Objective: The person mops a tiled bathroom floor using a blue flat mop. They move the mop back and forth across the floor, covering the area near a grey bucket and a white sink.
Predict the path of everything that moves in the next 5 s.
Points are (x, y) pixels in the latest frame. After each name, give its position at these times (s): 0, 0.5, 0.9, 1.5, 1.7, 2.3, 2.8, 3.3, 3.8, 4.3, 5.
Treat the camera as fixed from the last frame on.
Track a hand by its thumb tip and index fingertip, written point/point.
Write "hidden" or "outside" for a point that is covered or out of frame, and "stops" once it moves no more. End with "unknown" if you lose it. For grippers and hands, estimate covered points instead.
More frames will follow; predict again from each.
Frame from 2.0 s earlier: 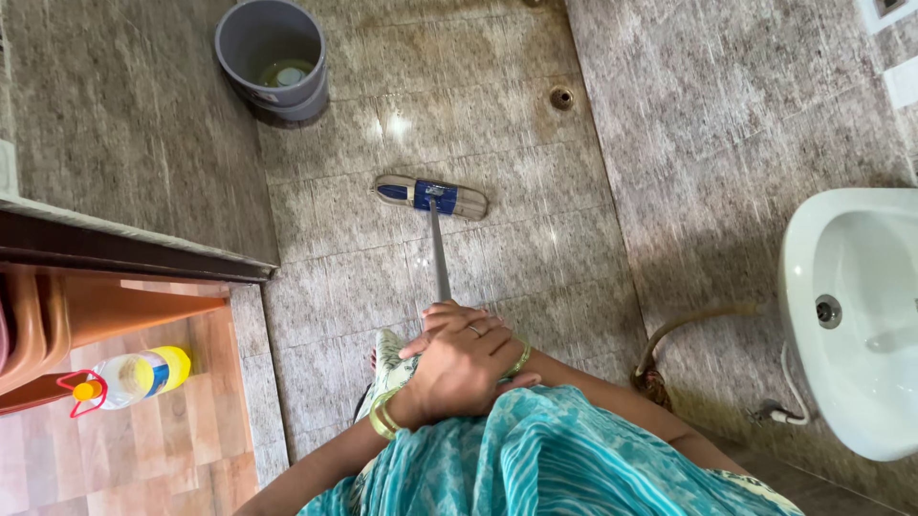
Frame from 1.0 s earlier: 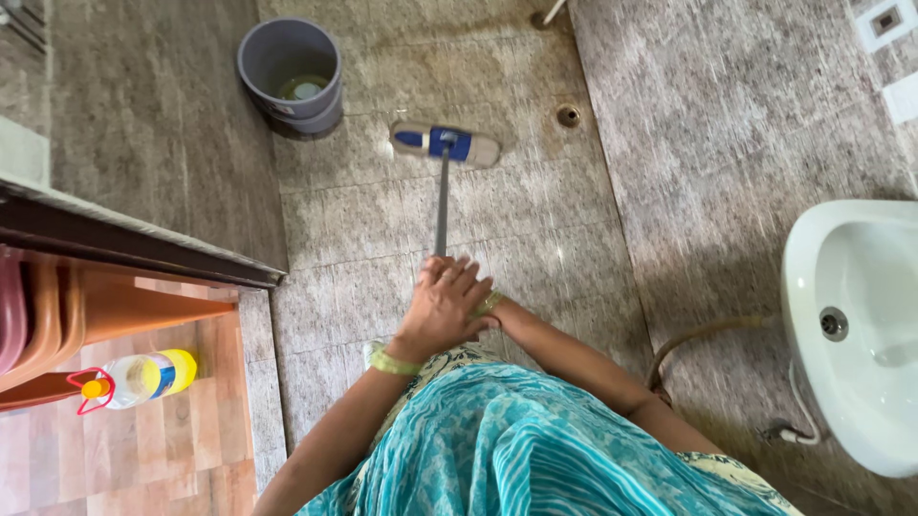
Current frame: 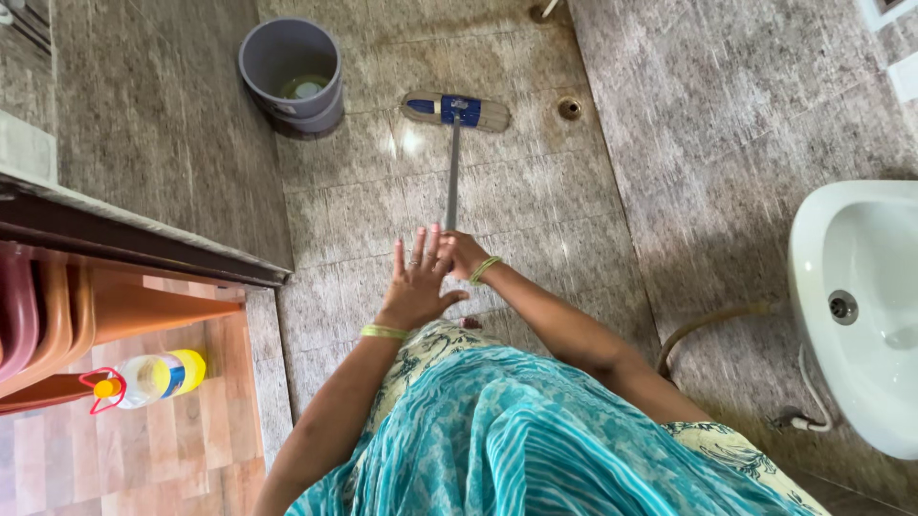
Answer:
blue flat mop with grey handle: (458, 116) (452, 200) (450, 201) (467, 123) (471, 145) (492, 141) (508, 118) (533, 171) (549, 78) (560, 74) outside
left hand: (468, 296)/(452, 239) (501, 298)/(497, 268) (501, 291)/(506, 271) (470, 286)/(467, 244) (472, 291)/(462, 244) (486, 277)/(502, 256) (480, 278)/(489, 239) (561, 328)/(594, 318) (528, 217)/(539, 205) (563, 205)/(595, 165) (539, 116)/(562, 106)
right hand: (433, 263)/(437, 256) (437, 261)/(429, 279) (439, 277)/(436, 286) (437, 272)/(434, 255) (423, 289)/(418, 263) (454, 270)/(452, 248) (459, 260)/(456, 251) (517, 312)/(513, 292) (500, 201)/(507, 174) (517, 229)/(512, 208) (511, 126)/(504, 109)

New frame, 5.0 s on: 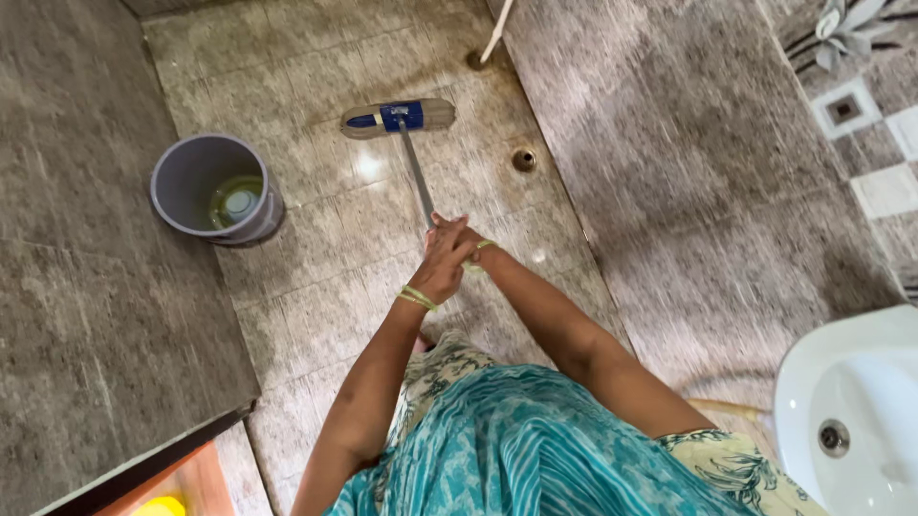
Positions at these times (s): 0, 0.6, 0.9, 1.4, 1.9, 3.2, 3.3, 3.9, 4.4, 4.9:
blue flat mop with grey handle: (402, 122) (377, 204) (361, 194) (359, 150) (333, 279) (337, 275) (336, 271) (374, 73) (380, 52) (396, 5)
left hand: (455, 265)/(478, 252) (470, 384)/(491, 363) (477, 355)/(504, 337) (415, 318)/(443, 284) (400, 456)/(413, 401) (356, 475)/(326, 423) (352, 460)/(328, 410) (397, 263)/(374, 228) (367, 228)/(349, 187) (404, 169)/(389, 134)
right hand: (436, 247)/(427, 227) (437, 352)/(428, 351) (446, 329)/(443, 325) (405, 297)/(408, 292) (388, 408)/(373, 377) (363, 426)/(354, 417) (357, 422)/(343, 411) (390, 241)/(389, 228) (368, 230)/(361, 217) (387, 151)/(395, 143)

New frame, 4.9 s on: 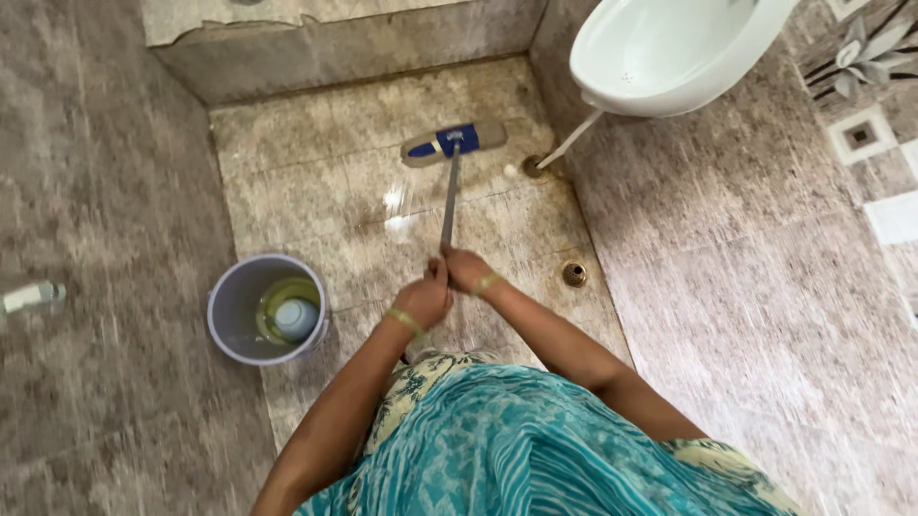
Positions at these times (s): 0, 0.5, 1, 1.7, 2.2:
blue flat mop with grey handle: (456, 145) (450, 174) (466, 199) (535, 82) (564, 115)
left hand: (447, 295)/(436, 258) (436, 358)/(425, 311) (472, 358)/(463, 310) (515, 264)/(503, 219) (573, 293)/(560, 238)
right hand: (430, 271)/(438, 261) (427, 328)/(424, 319) (455, 331)/(456, 325) (499, 230)/(502, 232) (542, 263)/(540, 257)

